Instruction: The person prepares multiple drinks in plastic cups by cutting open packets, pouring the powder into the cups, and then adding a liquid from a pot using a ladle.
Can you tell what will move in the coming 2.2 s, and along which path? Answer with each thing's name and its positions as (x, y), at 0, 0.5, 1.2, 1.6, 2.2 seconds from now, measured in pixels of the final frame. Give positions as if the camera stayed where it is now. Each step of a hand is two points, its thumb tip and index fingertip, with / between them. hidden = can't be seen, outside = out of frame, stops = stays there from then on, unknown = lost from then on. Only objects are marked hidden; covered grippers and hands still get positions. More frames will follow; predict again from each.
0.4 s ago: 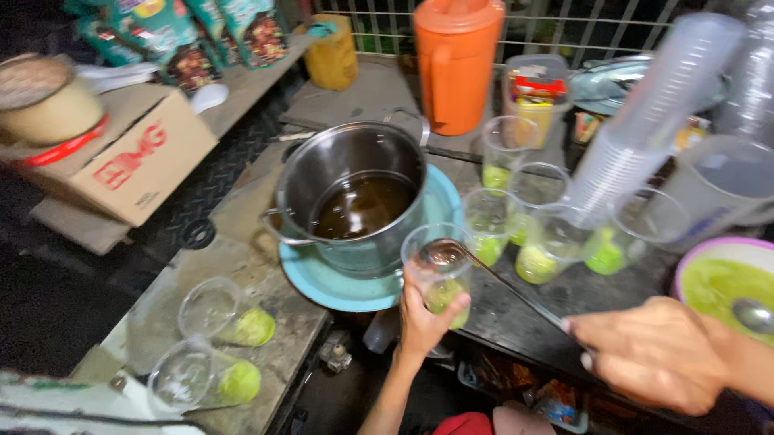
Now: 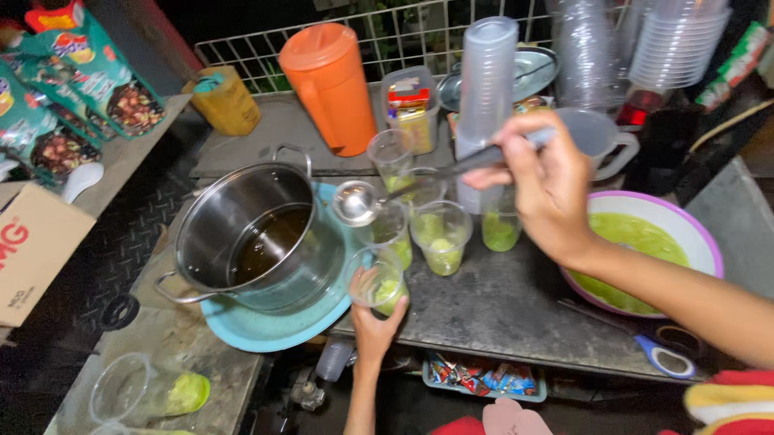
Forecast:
metal ladle with dark handle: (426, 180) (431, 142) (330, 160) (253, 219) (258, 236)
clear plastic cup with green contents: (501, 219) (501, 219) (512, 284) (275, 351) (254, 334)
left hand: (403, 296)/(373, 272) (527, 302)/(496, 278) (538, 327)/(462, 260) (274, 367)/(222, 334) (245, 340)/(202, 313)
right hand: (513, 142)/(507, 139) (508, 71)/(498, 86) (390, 82)/(394, 96) (264, 168)/(271, 175) (277, 179)/(280, 186)

